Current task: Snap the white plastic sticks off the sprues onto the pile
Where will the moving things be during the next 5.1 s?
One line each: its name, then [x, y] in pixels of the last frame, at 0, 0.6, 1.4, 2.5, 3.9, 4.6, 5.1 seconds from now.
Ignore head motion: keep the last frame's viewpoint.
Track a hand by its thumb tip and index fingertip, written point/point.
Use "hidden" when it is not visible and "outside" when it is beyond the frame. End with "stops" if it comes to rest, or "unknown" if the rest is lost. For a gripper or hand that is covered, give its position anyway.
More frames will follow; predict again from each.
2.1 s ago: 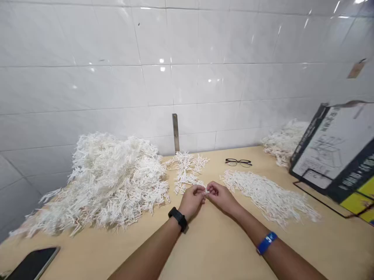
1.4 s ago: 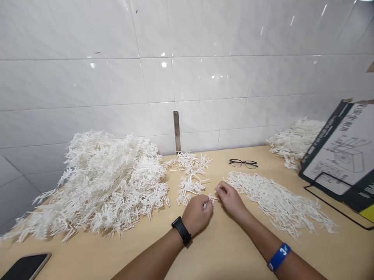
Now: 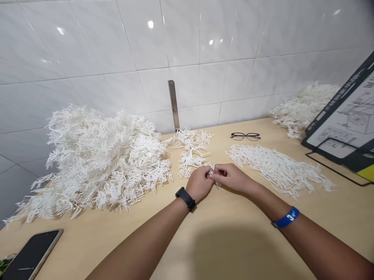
left hand: [213, 177]/[215, 179] [221, 172]/[215, 180] [207, 175]/[210, 176] [217, 171]/[213, 163] [218, 174]/[216, 164] [222, 179]/[220, 163] [221, 178]/[219, 163]
right hand: [211, 175]/[222, 179] [216, 169]/[219, 177] [213, 169]/[217, 180] [210, 169]/[213, 173] [227, 155]/[234, 161] [214, 168]/[218, 178] [218, 171]/[224, 178]

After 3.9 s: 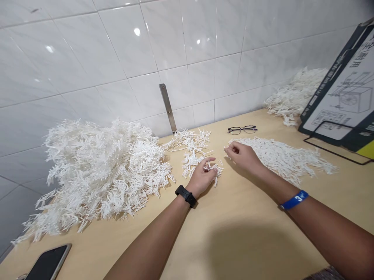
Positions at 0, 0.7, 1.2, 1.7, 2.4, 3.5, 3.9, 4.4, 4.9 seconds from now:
right hand: [225, 151]/[232, 155] [214, 165]/[219, 174] [218, 168]/[225, 173] [219, 165]/[228, 168] [226, 147]/[231, 160] [212, 167]/[220, 173] [217, 167]/[220, 170] [213, 168]/[223, 175] [227, 153]/[230, 157]

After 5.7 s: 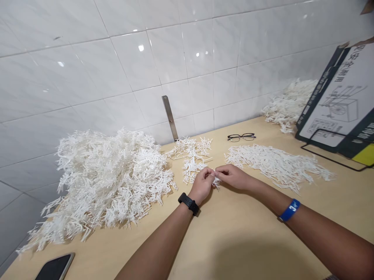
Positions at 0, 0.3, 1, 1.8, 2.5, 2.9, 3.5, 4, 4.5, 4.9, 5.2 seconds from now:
white plastic sprue with sticks: [215, 179] [216, 180] [216, 175] [214, 178] [214, 181] [211, 175] [207, 173] [211, 175] [213, 176] [210, 176] [211, 175]
left hand: [217, 173]/[214, 178] [219, 173]/[216, 179] [217, 172]/[213, 174] [216, 171]/[213, 177] [216, 172]/[213, 177] [211, 168]/[207, 172] [207, 166]/[205, 171] [211, 168]/[208, 171] [214, 170]/[212, 174] [213, 170]/[210, 175] [212, 172]/[207, 173]
right hand: [213, 174]/[224, 181] [214, 175]/[222, 183] [217, 165]/[226, 174] [216, 171]/[226, 177] [212, 179]/[217, 187] [218, 166]/[228, 173] [219, 164]/[217, 163] [222, 159]/[221, 161] [211, 181]/[216, 186] [212, 178]/[216, 186] [212, 176]/[220, 185]

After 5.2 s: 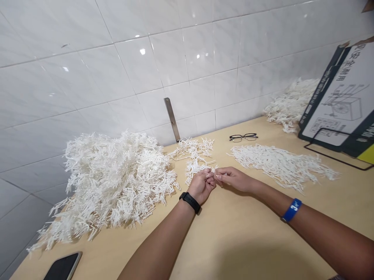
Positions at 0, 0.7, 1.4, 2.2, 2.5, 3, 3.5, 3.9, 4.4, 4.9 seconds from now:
small tangle of white plastic sprues: [193, 148] [193, 148] [193, 148] [202, 153] [205, 155] [206, 154] [198, 152] stops
left hand: [214, 172]/[209, 174] [211, 170]/[209, 172] [205, 169]/[208, 167] [214, 172]/[213, 181] [214, 172]/[211, 182] [213, 173]/[210, 183] [206, 172]/[209, 177] [210, 174]/[213, 176] stops
right hand: [215, 176]/[222, 185] [234, 153]/[232, 154] [219, 169]/[218, 169] [217, 167]/[221, 173] [219, 164]/[224, 172] [243, 151]/[244, 156] [233, 157]/[229, 154] [220, 169]/[213, 161] [226, 163]/[226, 168] [223, 169]/[218, 168]

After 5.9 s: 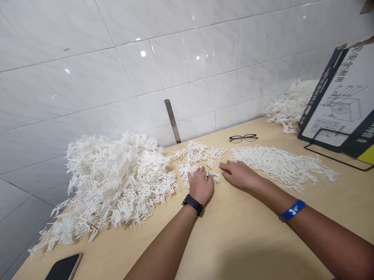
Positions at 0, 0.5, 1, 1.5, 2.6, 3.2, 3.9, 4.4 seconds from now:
right hand: [224, 172]/[221, 172] [225, 168]/[223, 160] [218, 168]/[214, 169] [215, 174]/[214, 177] [223, 170]/[224, 174] unknown

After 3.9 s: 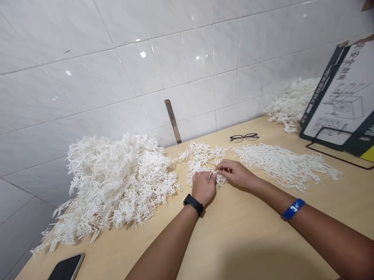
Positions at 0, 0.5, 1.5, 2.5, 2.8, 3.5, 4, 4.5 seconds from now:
white plastic sprue with sticks: [218, 177] [218, 177] [213, 175] [210, 172] [203, 169] [205, 168] [205, 168] [203, 170]
left hand: [214, 174]/[216, 185] [215, 175]/[218, 186] [209, 172]/[213, 184] [206, 169]/[210, 179] [199, 166]/[203, 175] [201, 167]/[205, 177] [201, 167]/[205, 176] [198, 167]/[202, 177]
right hand: [218, 172]/[216, 174] [225, 168]/[224, 171] [236, 158]/[231, 152] [209, 151]/[205, 143] [201, 157]/[200, 161] [204, 160]/[205, 166] [205, 157]/[208, 165] [219, 148]/[217, 153]

